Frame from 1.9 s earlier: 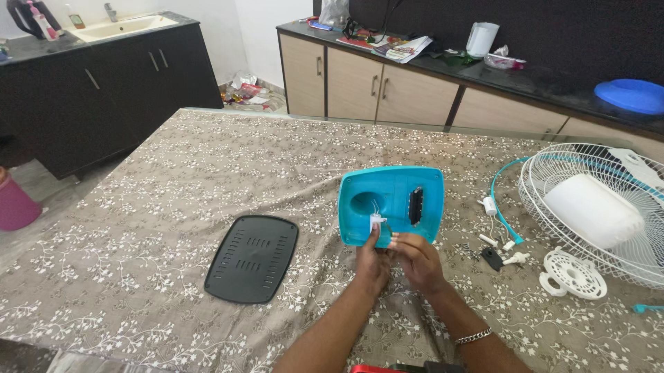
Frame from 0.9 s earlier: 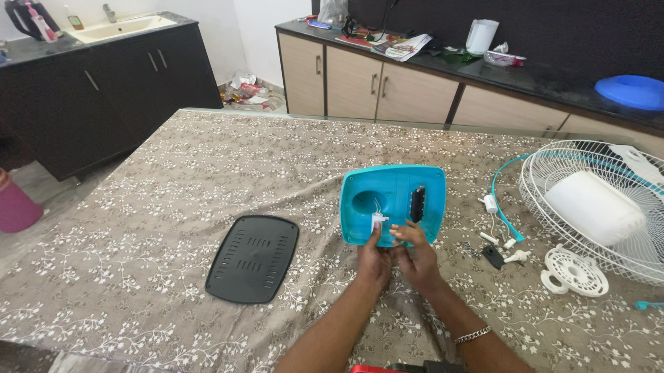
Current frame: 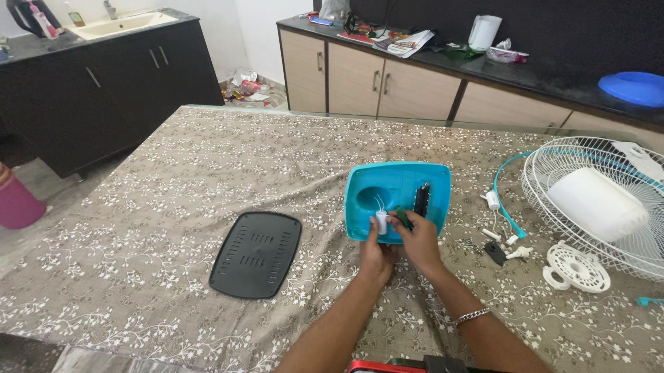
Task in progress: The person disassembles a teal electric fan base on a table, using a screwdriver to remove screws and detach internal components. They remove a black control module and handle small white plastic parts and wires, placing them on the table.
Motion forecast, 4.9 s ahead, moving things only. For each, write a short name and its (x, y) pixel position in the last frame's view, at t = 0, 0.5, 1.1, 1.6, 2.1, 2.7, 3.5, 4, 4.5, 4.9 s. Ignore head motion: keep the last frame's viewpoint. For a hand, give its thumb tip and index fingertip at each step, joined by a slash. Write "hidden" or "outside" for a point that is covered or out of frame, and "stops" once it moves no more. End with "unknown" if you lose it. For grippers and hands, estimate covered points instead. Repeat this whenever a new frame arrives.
teal fan base: (398, 201) (400, 204) (395, 212) (386, 215) stops
green-handled screwdriver: (403, 218) (417, 222) (445, 232) (433, 240) (431, 243) (438, 240) (469, 235) (462, 238) (460, 227) (462, 227)
white cylindrical capacitor with wires: (382, 222) (391, 227) (417, 239) (409, 247) (409, 247) (412, 246) (422, 278) (419, 287) stops
left hand: (371, 219)/(381, 214) (352, 216)/(352, 210) (361, 216)/(351, 214) (415, 255)/(413, 237) (415, 255)/(410, 243) (421, 254)/(415, 240) (431, 264)/(425, 259) (433, 276)/(429, 271) stops
right hand: (391, 219)/(391, 212) (402, 225)/(400, 220) (429, 235)/(426, 232) (419, 246)/(412, 242) (421, 248)/(416, 242) (425, 249)/(422, 247) (478, 247)/(466, 233) (474, 247)/(469, 240) (470, 238)/(464, 225) (467, 237)/(466, 227)

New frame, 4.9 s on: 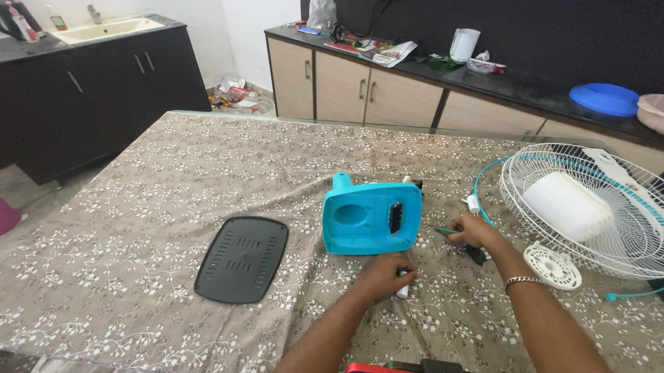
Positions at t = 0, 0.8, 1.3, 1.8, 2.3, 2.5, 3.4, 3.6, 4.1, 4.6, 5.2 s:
black vented cover plate: (242, 259) (242, 259) (239, 261) (269, 291) (275, 296) (276, 295) (242, 261) stops
green-handled screwdriver: (445, 231) (438, 214) (356, 252) (321, 261) (324, 264) (340, 257) (411, 248) (416, 249) (423, 250) (421, 243) (415, 250)
white cylindrical capacitor with wires: (403, 290) (399, 284) (399, 284) (399, 284) (399, 284) (399, 284) (399, 284) (399, 284) (403, 281) (403, 255) (393, 262)
small metal clip: hidden hidden hidden hidden (318, 277) (282, 232) stops
left hand: (417, 278)/(412, 273) (359, 281)/(354, 283) (266, 251)/(223, 223) (290, 304)/(265, 247) (325, 316)/(301, 258) (326, 312)/(303, 260) (291, 258)/(263, 227) (314, 262)/(301, 257) (414, 294)/(405, 261) (408, 260)/(408, 247) (393, 253)/(396, 247)
right hand: (451, 241)/(450, 231) (431, 227)/(431, 227) (349, 270)/(351, 269) (323, 277)/(320, 266) (323, 279)/(319, 260) (333, 271)/(337, 257) (401, 252)/(405, 254) (404, 252)/(411, 253) (412, 253)/(415, 254) (414, 244)/(408, 242) (403, 252)/(400, 249)

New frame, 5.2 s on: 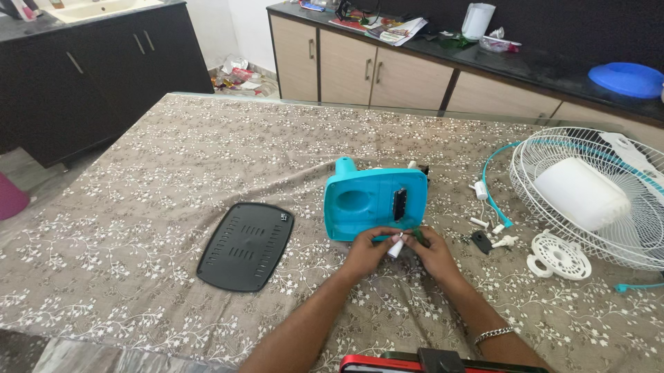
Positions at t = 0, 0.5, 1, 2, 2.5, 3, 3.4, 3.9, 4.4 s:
green-handled screwdriver: (419, 236) (410, 239) (417, 240) (459, 230) (472, 247) (469, 191) (430, 198) (409, 213) (407, 216)
white cylindrical capacitor with wires: (396, 248) (394, 256) (398, 253) (448, 247) (463, 269) (460, 260) stops
left hand: (397, 238)/(400, 233) (392, 244)/(395, 239) (335, 243)/(337, 240) (288, 230)/(287, 220) (379, 233)/(371, 218) (411, 208)/(401, 182) (402, 204)/(392, 184) (393, 202)/(387, 189) (393, 201)/(388, 193)
right hand: (407, 238)/(404, 235) (402, 246)/(397, 238) (405, 246)/(401, 243) (449, 236)/(448, 238) (461, 255)/(465, 248) (462, 191)/(450, 189) (420, 199)/(423, 190) (395, 212)/(405, 205) (391, 215)/(405, 208)

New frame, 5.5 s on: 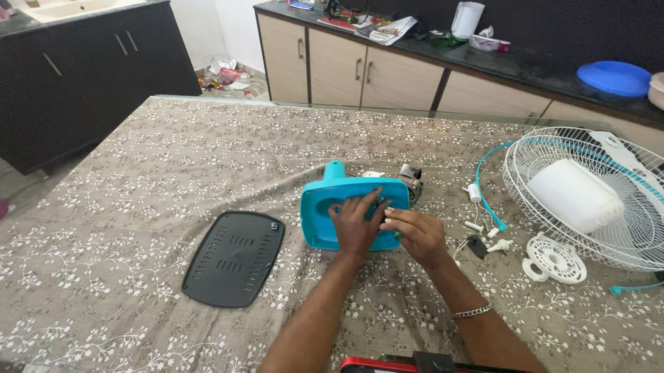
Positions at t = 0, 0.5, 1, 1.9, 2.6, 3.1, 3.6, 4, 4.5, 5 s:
green-handled screwdriver: (395, 227) (401, 227) (398, 220) (401, 222) (398, 211) (393, 214) (388, 210) (388, 210) (387, 214) (397, 213)
right hand: (383, 228)/(391, 221) (385, 224)/(397, 218) (389, 226)/(399, 220) (399, 225)/(386, 224) (391, 226)/(388, 220) (389, 224)/(388, 222) (386, 224)/(390, 222) (388, 222)/(390, 218) (389, 228)/(386, 226) (390, 219)/(403, 202)

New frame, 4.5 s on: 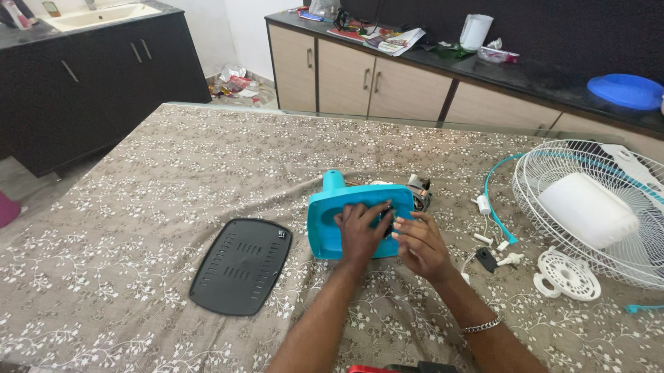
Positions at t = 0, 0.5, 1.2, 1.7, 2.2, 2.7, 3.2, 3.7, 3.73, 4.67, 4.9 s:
green-handled screwdriver: (396, 225) (407, 225) (435, 213) (415, 222) (408, 224) (403, 220) (402, 217) (400, 214) (399, 213) (397, 218) (404, 215)
right hand: (398, 239)/(395, 237) (400, 230)/(413, 213) (432, 216)/(430, 204) (407, 221)/(404, 212) (392, 222)/(400, 216) (392, 219)/(400, 215) stops

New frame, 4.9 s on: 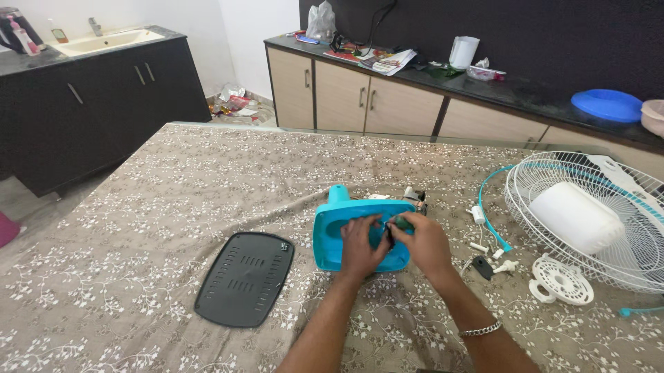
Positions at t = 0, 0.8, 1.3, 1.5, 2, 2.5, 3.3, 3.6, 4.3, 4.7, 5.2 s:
green-handled screwdriver: (402, 223) (387, 268) (359, 284) (358, 288) (362, 282) (367, 284) (443, 233) (423, 249) (399, 261) (396, 283) (402, 280)
small silver screw: hidden (365, 280) hidden hidden hidden (277, 288) stops
left hand: (388, 235)/(381, 215) (362, 283)/(364, 273) (284, 284)/(284, 277) (265, 282)/(264, 281) (271, 280)/(270, 280) (277, 291)/(277, 284) (329, 264)/(321, 252) (388, 256)/(375, 237) (381, 244)/(379, 232) (385, 244)/(378, 235) (387, 247)/(384, 243)
right hand: (391, 228)/(396, 219) (372, 275)/(378, 273) (342, 296)/(347, 292) (343, 299)/(346, 296) (349, 295)/(351, 292) (355, 295)/(355, 291) (450, 227)/(431, 231) (419, 251)/(416, 245) (398, 267)/(395, 258) (399, 272)/(387, 272) (403, 268)/(391, 270)

